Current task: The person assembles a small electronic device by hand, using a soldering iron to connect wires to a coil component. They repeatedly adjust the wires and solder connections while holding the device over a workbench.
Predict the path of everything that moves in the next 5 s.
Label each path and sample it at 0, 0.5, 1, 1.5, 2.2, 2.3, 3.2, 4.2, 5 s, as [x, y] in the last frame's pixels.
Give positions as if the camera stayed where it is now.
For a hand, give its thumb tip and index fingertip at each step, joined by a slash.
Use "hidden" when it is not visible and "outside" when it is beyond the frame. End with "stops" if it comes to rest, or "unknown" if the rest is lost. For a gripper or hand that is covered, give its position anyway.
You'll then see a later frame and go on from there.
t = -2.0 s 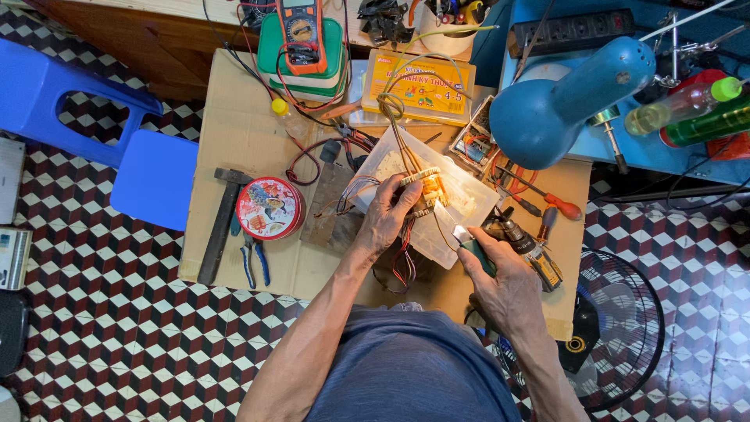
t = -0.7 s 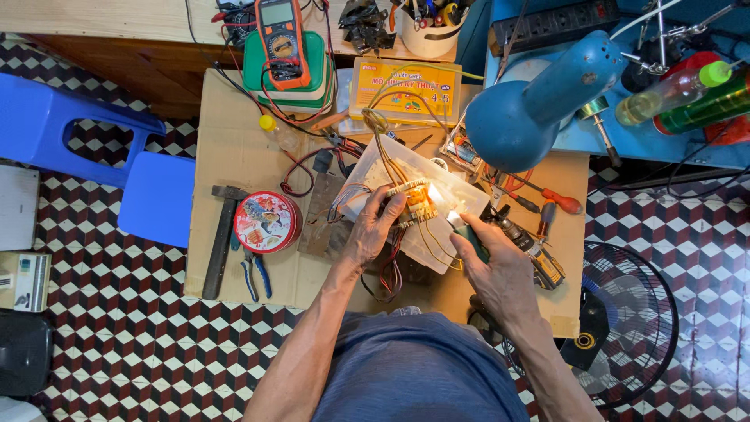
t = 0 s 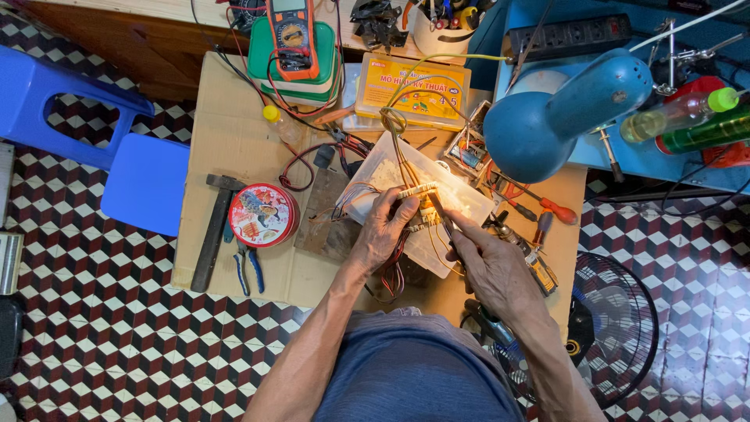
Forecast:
green utility knife: [452, 232] [456, 229] [457, 231] [455, 237] [496, 246] [489, 255] [438, 283] stops
right hand: [457, 235]/[449, 212] [457, 228]/[449, 216] [458, 229]/[452, 220] [461, 237]/[448, 220] [496, 256]/[510, 232] [486, 255]/[501, 240] [437, 214]/[444, 212] [450, 223]/[448, 211] [441, 234]/[443, 233]

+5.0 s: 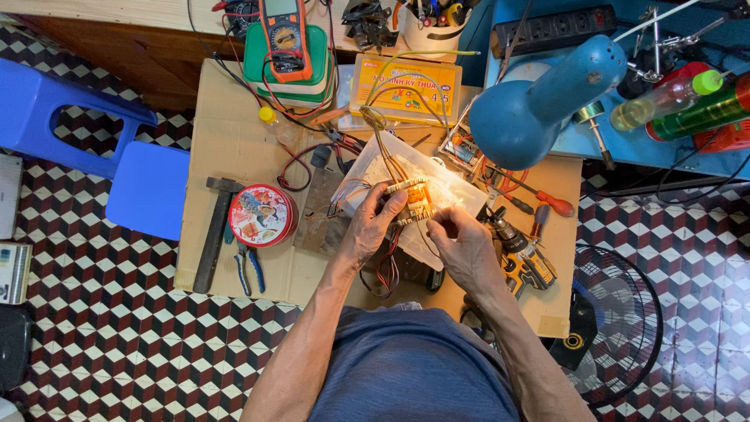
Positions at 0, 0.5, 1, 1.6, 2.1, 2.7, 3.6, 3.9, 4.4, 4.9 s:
green utility knife: [436, 275] [436, 275] [436, 275] [436, 275] [436, 275] [445, 263] [465, 236] [467, 240] [463, 237] [461, 238]
left hand: [400, 196]/[403, 188] [404, 198]/[408, 187] [414, 220]/[402, 181] [403, 227]/[405, 187] [414, 225]/[412, 182] [417, 195]/[400, 187] [409, 184]/[410, 175] stops
right hand: [432, 224]/[435, 224] [439, 220]/[440, 221] [425, 213]/[432, 194] [434, 217]/[427, 209] [459, 217]/[453, 209] [413, 271]/[434, 254] [457, 250]/[455, 219] [459, 259]/[455, 227] stops

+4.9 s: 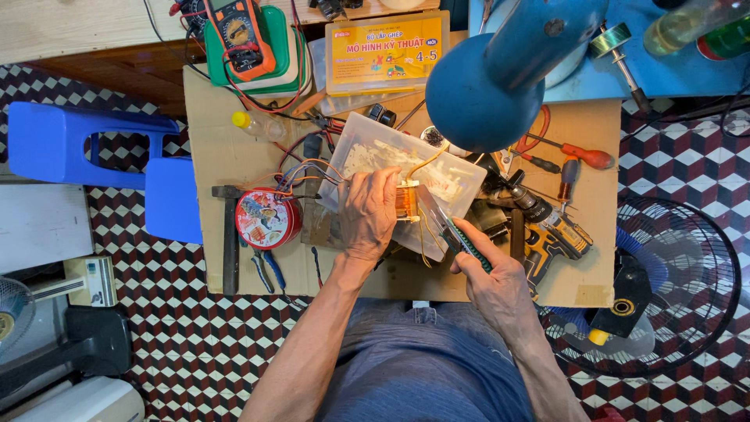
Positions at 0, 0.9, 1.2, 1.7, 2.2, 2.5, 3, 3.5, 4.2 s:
green utility knife: [462, 239] [463, 257] [468, 260] [499, 255] hidden hidden hidden hidden hidden
left hand: [394, 179]/[395, 168] [393, 181]/[395, 170] [393, 181]/[395, 171] [393, 181]/[388, 186] [370, 165]/[378, 180] [370, 164]/[379, 180] [369, 165]/[380, 179] [375, 165]/[384, 184] [384, 162]/[380, 180]
right hand: [463, 256]/[456, 221] [468, 273]/[459, 236] [471, 275]/[461, 240] [499, 272]/[494, 238] [429, 221]/[435, 203] [413, 215]/[415, 201] [408, 234]/[419, 224] [424, 225]/[427, 216] [422, 220]/[424, 216]

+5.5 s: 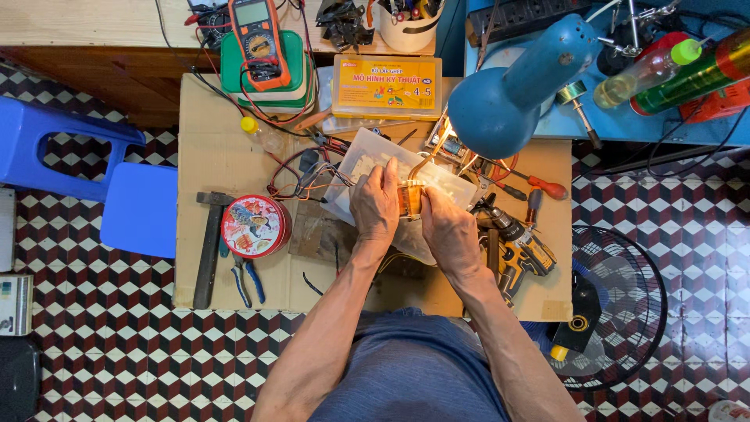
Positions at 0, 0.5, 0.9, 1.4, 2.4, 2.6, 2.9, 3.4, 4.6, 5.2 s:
left hand: [395, 164]/[388, 180] [393, 163]/[388, 179] [391, 162]/[387, 180] [365, 161]/[375, 182] [399, 204]/[383, 184] [399, 203]/[375, 179] [413, 204]/[395, 192] [406, 205]/[386, 186] [432, 216]/[408, 189] [430, 200]/[410, 182]
right hand: [425, 202]/[426, 193] [428, 205]/[429, 190] [433, 207]/[432, 195] [418, 221]/[417, 213] [433, 201]/[436, 195] [431, 202]/[434, 195] [425, 205]/[430, 198] [426, 205]/[431, 194] [436, 245]/[439, 226] [458, 230]/[465, 234]

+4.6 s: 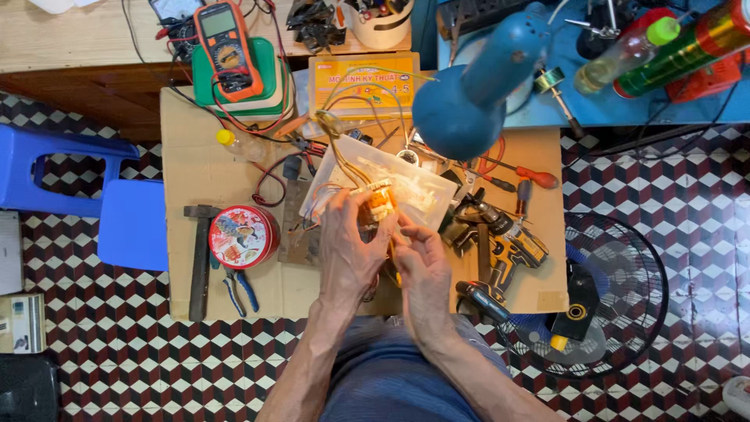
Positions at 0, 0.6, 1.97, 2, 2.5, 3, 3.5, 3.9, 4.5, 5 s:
copper transformer coil with wires: [376, 204] [384, 193] [371, 192] [371, 191] [371, 193] [371, 193] [373, 194] [374, 193] [372, 193] [384, 191]
green utility knife: hidden hidden [424, 203] [424, 203] [425, 201] [428, 201] [431, 198] [431, 200] [432, 216] [463, 235]
left hand: [392, 219]/[366, 193] [392, 202]/[370, 185] [379, 211]/[364, 206] [379, 211]/[364, 205] [378, 213]/[352, 194] [377, 213]/[351, 192] [378, 213]/[363, 206] [376, 214]/[363, 210] [374, 212]/[363, 209] [390, 215]/[381, 198]
right hand: [400, 247]/[403, 228] [438, 223]/[447, 226] [413, 215]/[415, 200] [413, 214]/[416, 200] [414, 213]/[422, 191] [418, 215]/[427, 197] [420, 210]/[422, 191] [419, 214]/[421, 190] [424, 234]/[427, 220] [449, 225]/[440, 211]

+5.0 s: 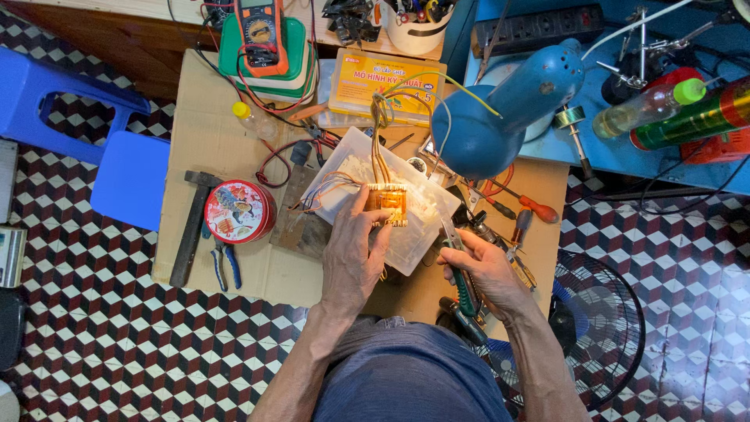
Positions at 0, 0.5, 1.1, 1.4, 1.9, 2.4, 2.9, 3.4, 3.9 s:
green utility knife: [458, 265] [451, 253] [464, 242] hidden hidden hidden hidden hidden hidden
left hand: [388, 230]/[383, 211] [391, 234]/[382, 213] [380, 230]/[372, 212] [378, 222]/[373, 215] [378, 213]/[377, 186] [384, 193]/[380, 178] [377, 177]/[375, 181] [373, 173]/[373, 180] [371, 174]/[369, 179]
right hand: [445, 252]/[439, 235] [441, 243]/[437, 225] [462, 238]/[470, 221] [403, 230]/[413, 203] [404, 203]/[405, 187] [399, 186]/[401, 174] [410, 199]/[409, 189] stops

